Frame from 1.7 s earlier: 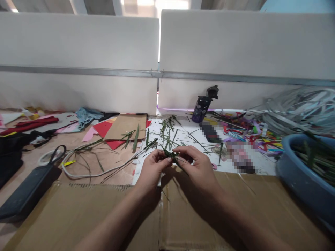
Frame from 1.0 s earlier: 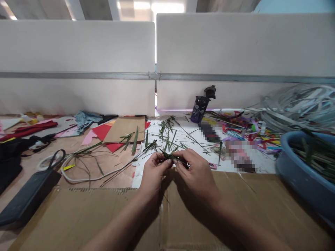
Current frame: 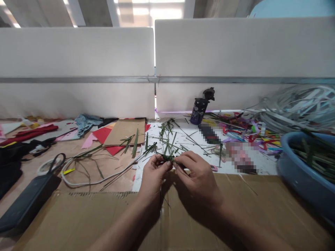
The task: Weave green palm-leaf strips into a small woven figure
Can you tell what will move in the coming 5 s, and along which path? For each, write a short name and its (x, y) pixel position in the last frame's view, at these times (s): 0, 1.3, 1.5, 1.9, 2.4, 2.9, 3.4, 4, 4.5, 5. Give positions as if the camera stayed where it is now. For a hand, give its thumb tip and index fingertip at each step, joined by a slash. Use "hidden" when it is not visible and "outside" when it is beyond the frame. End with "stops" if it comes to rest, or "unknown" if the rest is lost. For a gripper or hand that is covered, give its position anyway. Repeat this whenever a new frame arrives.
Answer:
left hand: (174, 162)/(168, 161) (172, 161)/(164, 160) (172, 160)/(164, 161) (172, 160)/(166, 157) (175, 162)/(169, 159) (171, 159)/(164, 158) (169, 157)/(166, 153) (175, 162)/(170, 158) (176, 163)/(171, 158) (176, 163)/(173, 160)
right hand: (177, 164)/(175, 170) (176, 165)/(169, 162) (176, 164)/(170, 163) (175, 158)/(177, 161) (178, 156)/(179, 162) (177, 158)/(176, 155) (177, 159)/(169, 157) (174, 164)/(166, 157) (177, 162)/(170, 160) (178, 162)/(173, 162)

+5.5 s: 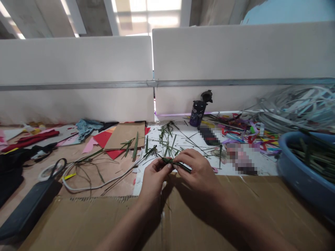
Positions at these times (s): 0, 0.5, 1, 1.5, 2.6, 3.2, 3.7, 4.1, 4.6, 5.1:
left hand: (176, 164)/(171, 161) (176, 165)/(173, 161) (175, 164)/(172, 160) (175, 165)/(173, 162) (177, 165)/(173, 162) (176, 164)/(173, 160) (171, 161)/(167, 157) (173, 163)/(170, 158) (175, 164)/(172, 160) (166, 156)/(161, 158)
right hand: (176, 166)/(173, 169) (176, 162)/(178, 163) (179, 162)/(175, 165) (179, 163)/(176, 168) (176, 164)/(178, 163) (176, 164)/(178, 163) (178, 159)/(179, 160) (178, 159)/(178, 161) (178, 160)/(179, 162) (183, 150)/(183, 152)

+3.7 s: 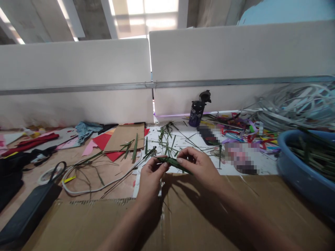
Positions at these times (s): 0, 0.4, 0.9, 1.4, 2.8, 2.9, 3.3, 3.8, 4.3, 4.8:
left hand: (170, 162)/(167, 158) (172, 164)/(169, 159) (174, 165)/(171, 161) (165, 158)/(160, 160) (174, 168)/(175, 164) (171, 165)/(172, 161) (171, 167)/(171, 160) (172, 165)/(170, 164) (172, 165)/(169, 162) (170, 163)/(168, 162)
right hand: (177, 159)/(178, 160) (177, 160)/(177, 162) (177, 161)/(178, 163) (181, 151)/(182, 153) (182, 165)/(182, 164) (181, 160)/(180, 161) (178, 159)/(180, 160) (178, 159)/(180, 161) (179, 157)/(181, 157) (177, 161)/(177, 158)

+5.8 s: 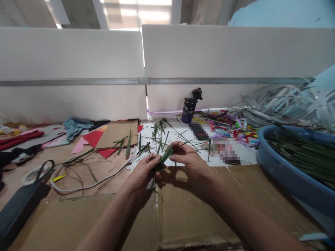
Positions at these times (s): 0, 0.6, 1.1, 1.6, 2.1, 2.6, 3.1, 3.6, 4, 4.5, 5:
left hand: (165, 158)/(161, 162) (168, 160)/(168, 155) (166, 162)/(167, 156) (164, 164)/(164, 156) (162, 164)/(164, 158) (165, 164)/(168, 159) (167, 163)/(167, 162) (163, 164)/(167, 163) (161, 164)/(167, 162) (163, 159)/(154, 139) (160, 154)/(157, 157)
right hand: (169, 157)/(170, 148) (172, 149)/(178, 149) (174, 151)/(176, 146) (175, 154)/(175, 153) (173, 156)/(175, 159) (172, 154)/(175, 155) (172, 153)/(175, 154) (171, 155)/(176, 155) (171, 156)/(172, 151) (172, 153)/(174, 155) (172, 172)/(167, 174)

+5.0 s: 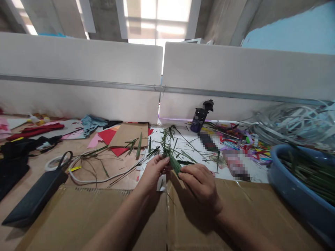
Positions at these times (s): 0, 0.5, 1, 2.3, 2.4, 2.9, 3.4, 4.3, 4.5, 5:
small woven green palm-leaf figure: (173, 163) (173, 164) (174, 162) (177, 164) (178, 165) (181, 169) (182, 173) (179, 175) (178, 176) (181, 181)
left hand: (174, 158)/(170, 160) (173, 159)/(167, 155) (177, 161)/(167, 154) (182, 164)/(173, 166) (181, 163)/(173, 167) (184, 167)/(178, 168) (184, 167)/(176, 169) (182, 164)/(178, 164) (184, 166)/(180, 165) (190, 173)/(187, 171)
right hand: (185, 176)/(179, 178) (179, 170)/(179, 170) (176, 173)/(182, 174) (182, 171)/(181, 174) (180, 171)/(181, 174) (182, 169)/(183, 172) (183, 168)/(184, 171) (181, 171)/(184, 176) (183, 169)/(189, 173) (188, 166)/(188, 163)

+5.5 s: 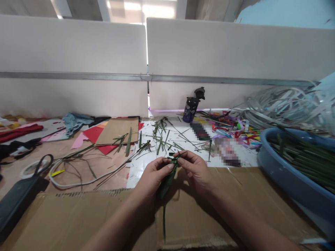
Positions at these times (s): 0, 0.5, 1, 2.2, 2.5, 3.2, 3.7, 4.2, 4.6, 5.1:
small woven green palm-leaf figure: (169, 176) (168, 171) (171, 162) (169, 168) (171, 164) (172, 163) (171, 161) (173, 160) stops
left hand: (178, 164)/(173, 164) (175, 162)/(165, 161) (175, 161)/(164, 163) (173, 162)/(167, 167) (174, 169)/(169, 166) (175, 164)/(169, 167) (176, 163)/(168, 168) (175, 163)/(167, 163) stops
right hand: (176, 159)/(177, 156) (175, 160)/(176, 156) (180, 153)/(180, 151) (177, 158)/(178, 155) (178, 158)/(179, 155) (176, 159)/(177, 157) (176, 158)/(177, 157) (179, 154)/(181, 152) (182, 152)/(184, 150) (183, 150)/(185, 149)

